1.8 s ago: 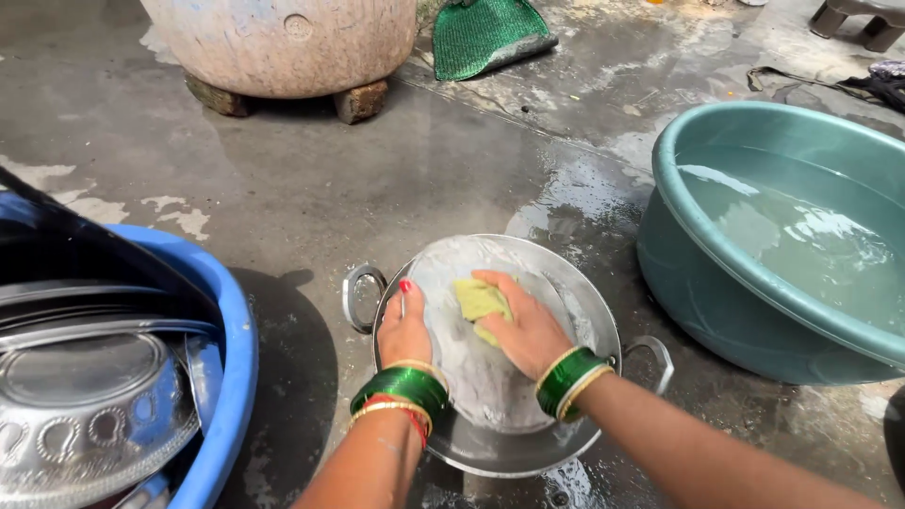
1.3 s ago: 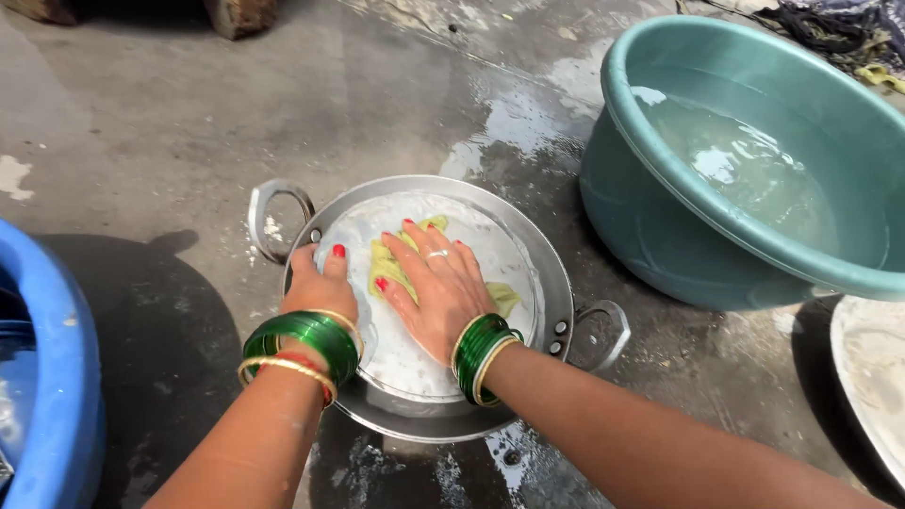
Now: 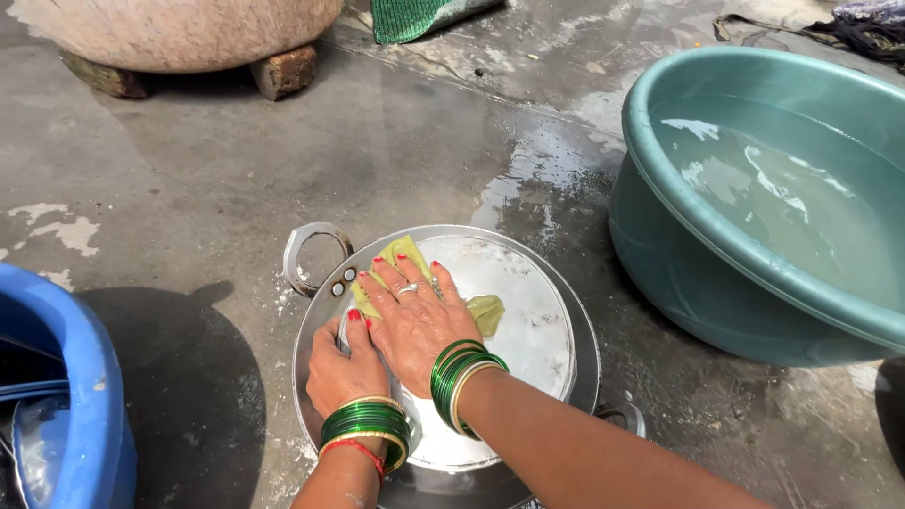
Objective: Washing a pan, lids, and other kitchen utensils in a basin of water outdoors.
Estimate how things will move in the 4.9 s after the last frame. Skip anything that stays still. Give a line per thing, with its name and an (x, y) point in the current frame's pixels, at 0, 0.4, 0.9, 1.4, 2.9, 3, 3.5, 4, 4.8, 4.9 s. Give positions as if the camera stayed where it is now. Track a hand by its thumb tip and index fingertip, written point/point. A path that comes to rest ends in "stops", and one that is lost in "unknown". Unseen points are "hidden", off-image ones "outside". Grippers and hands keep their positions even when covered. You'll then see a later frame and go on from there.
round steel rolling board with grey plastic legs: (464, 351) (449, 349) (400, 380) (387, 377) (401, 349) (409, 345) (409, 356) (394, 354) (390, 349) (382, 347)
yellow-green washing cloth: (410, 290) (514, 272) (476, 300) (457, 306) (475, 330) (467, 352) (364, 300) (424, 239) (376, 226) (339, 244)
left hand: (355, 315)/(338, 324) (354, 315)/(332, 338) (313, 280)/(305, 316) (356, 278)/(330, 281) (337, 248)/(344, 288) (349, 243)/(354, 277) (264, 236)/(399, 261) (349, 249)/(371, 234) (289, 231)/(364, 268) (243, 221)/(365, 251)
right hand: (375, 327)/(368, 272) (472, 286)/(477, 235) (476, 314)/(485, 297) (449, 325)/(452, 308) (467, 338)/(482, 342) (456, 358)/(471, 352) (346, 347)/(360, 301) (413, 252)/(426, 229) (366, 239)/(375, 220) (333, 275)/(343, 250)

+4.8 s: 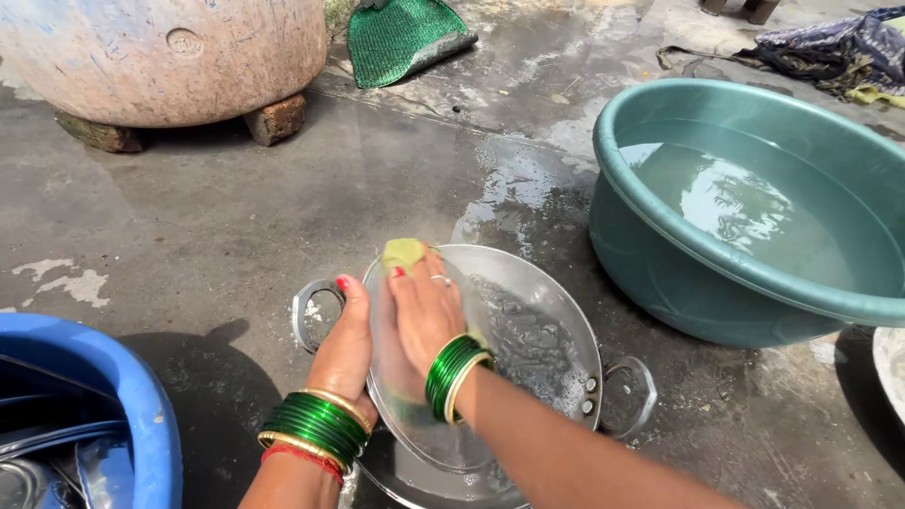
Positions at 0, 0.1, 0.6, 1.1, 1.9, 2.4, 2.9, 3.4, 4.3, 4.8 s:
round steel rolling board with grey plastic legs: (428, 361) (424, 359) (418, 363) (426, 366) (422, 362) (425, 366) (417, 355) (426, 367) (439, 343) (456, 359)
yellow-green washing cloth: (406, 260) (381, 278) (374, 298) (465, 290) (472, 304) (500, 312) (358, 335) (401, 266) (389, 275) (466, 271)
left hand: (344, 271)/(396, 296) (312, 266)/(398, 282) (298, 273)/(379, 282) (371, 288)/(379, 270) (368, 287)/(366, 273) (354, 295)/(351, 287) (279, 285)/(368, 291) (375, 289)/(375, 281) (334, 247)/(410, 259) (419, 279)/(407, 288)
right hand: (401, 272)/(402, 256) (382, 303)/(382, 283) (359, 346)/(351, 287) (471, 305)/(474, 283) (474, 327)/(478, 323) (507, 343)/(515, 323) (370, 414)/(351, 345) (412, 285)/(415, 252) (390, 321)/(379, 275) (474, 291)/(464, 278)

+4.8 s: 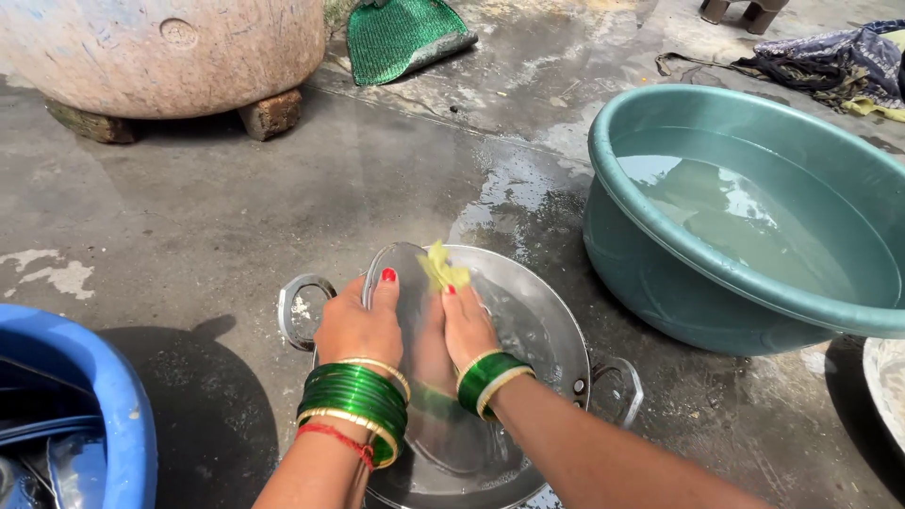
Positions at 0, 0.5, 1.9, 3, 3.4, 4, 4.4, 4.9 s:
round steel rolling board with grey plastic legs: (427, 361) (387, 290) (336, 369) (363, 367) (362, 369) (372, 371) (383, 369) (404, 365)
yellow-green washing cloth: (444, 269) (456, 345) (474, 303) (358, 275) (348, 290) (354, 313) (391, 257) (400, 241)
left hand: (390, 276)/(379, 284) (296, 182)/(295, 216) (291, 318)/(299, 291) (309, 272)/(322, 265) (270, 246)/(334, 249) (295, 248)/(346, 250) (349, 271)/(345, 248) (386, 321)/(360, 257)
right hand: (451, 290)/(443, 276) (498, 272)/(473, 276) (443, 313)/(492, 310) (356, 283)/(366, 271) (347, 319)/(361, 286) (360, 355)/(348, 321) (387, 262)/(396, 242) (408, 261)/(416, 240)

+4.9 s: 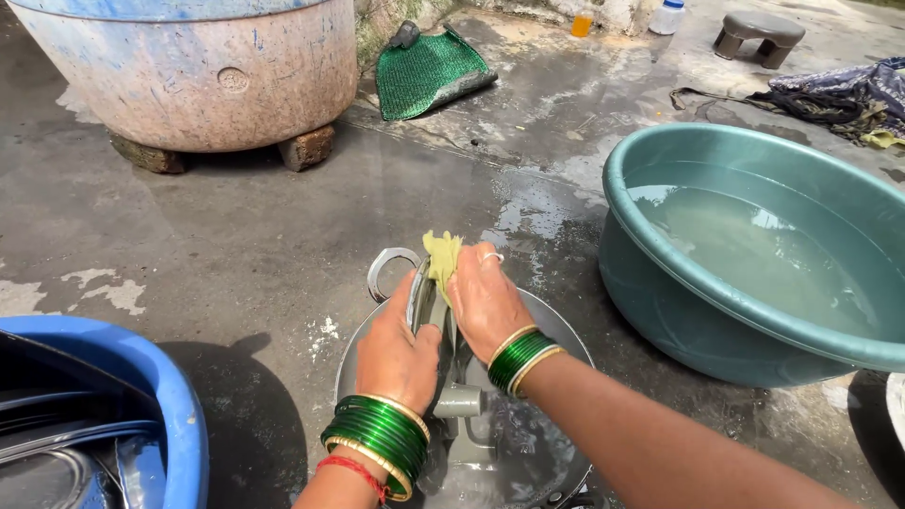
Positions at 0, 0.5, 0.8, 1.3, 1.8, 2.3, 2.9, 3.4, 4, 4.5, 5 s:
round steel rolling board with grey plastic legs: (445, 370) (432, 373) (416, 378) (376, 390) (384, 381) (403, 375) (393, 374) (428, 358) (406, 391) (424, 376) (432, 358)
yellow-green washing cloth: (443, 260) (461, 300) (461, 291) (477, 340) (400, 300) (437, 335) (444, 348) (465, 308) (444, 338) (463, 297) (448, 269)
left hand: (430, 331)/(407, 273) (419, 345)/(398, 282) (399, 343)/(384, 293) (351, 364)/(330, 322) (364, 348)/(348, 300) (384, 335)/(369, 285) (374, 340)/(356, 292) (410, 334)/(396, 279) (404, 332)/(380, 306) (419, 327)/(400, 299) (413, 316)/(394, 290)
right hand: (450, 277)/(457, 259) (466, 258)/(469, 277) (443, 302)/(463, 268) (451, 339)/(452, 349) (386, 314)/(406, 291) (425, 348)/(425, 327) (438, 353)/(444, 334) (463, 322)/(455, 309) (451, 371)/(445, 361) (467, 336)/(463, 329) (438, 274)/(431, 256)

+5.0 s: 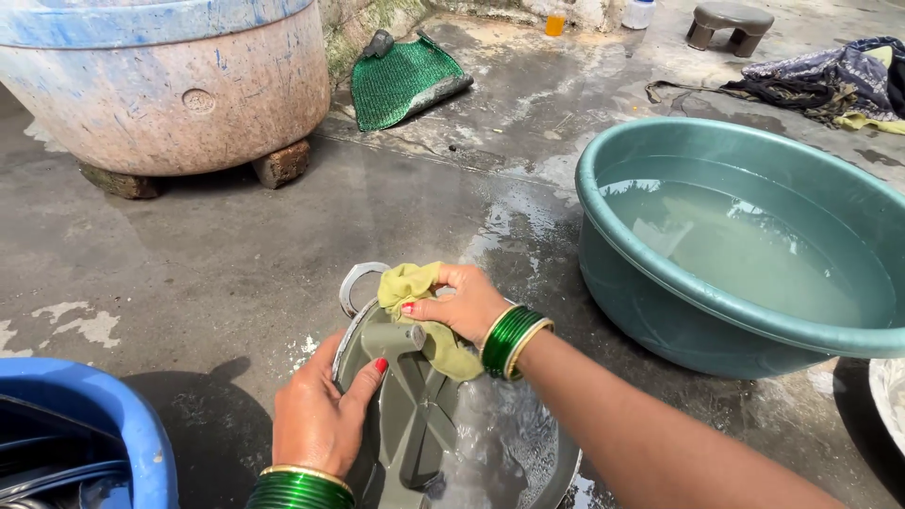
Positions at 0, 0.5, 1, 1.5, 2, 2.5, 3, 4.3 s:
round steel rolling board with grey plastic legs: (403, 407) (410, 408) (409, 418) (397, 437) (379, 435) (380, 440) (360, 439) (383, 434)
yellow-green washing cloth: (420, 304) (457, 309) (451, 303) (402, 295) (429, 323) (399, 364) (445, 382) (406, 365)
left hand: (379, 364)/(359, 334) (392, 373)/(362, 336) (383, 373)/(352, 346) (372, 382)/(358, 356) (334, 398)/(325, 370) (338, 398)/(324, 370) (315, 401)/(307, 375) (351, 393)/(327, 357)
right hand: (409, 311)/(402, 290) (457, 318)/(469, 302) (457, 359)/(468, 321) (405, 332)/(423, 311) (423, 320)/(447, 318) (400, 378)/(402, 366) (491, 401)/(490, 382) (402, 368)/(401, 337)

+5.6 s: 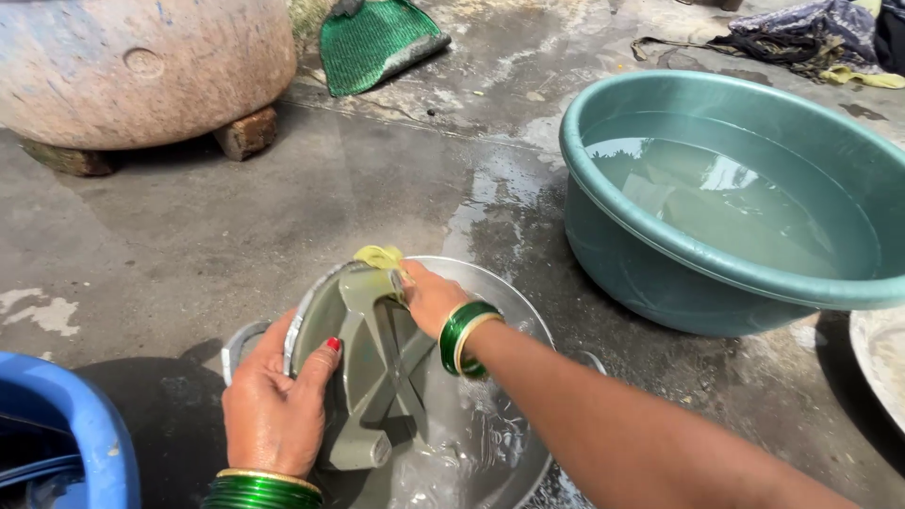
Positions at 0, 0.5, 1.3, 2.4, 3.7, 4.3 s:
round steel rolling board with grey plastic legs: (356, 379) (388, 392) (410, 414) (419, 402) (444, 416) (413, 385)
yellow-green washing cloth: (382, 264) (356, 255) (415, 299) (435, 294) (466, 253) (482, 288)
left hand: (330, 349)/(304, 311) (394, 317)/(365, 309) (394, 303)/(373, 291) (409, 301)/(398, 251) (471, 272)/(448, 274) (398, 298)/(389, 264)
right hand: (405, 292)/(399, 262) (380, 253)/(383, 239) (436, 353)/(423, 286) (442, 312)/(435, 280) (455, 278)/(477, 245) (464, 281)/(473, 296)

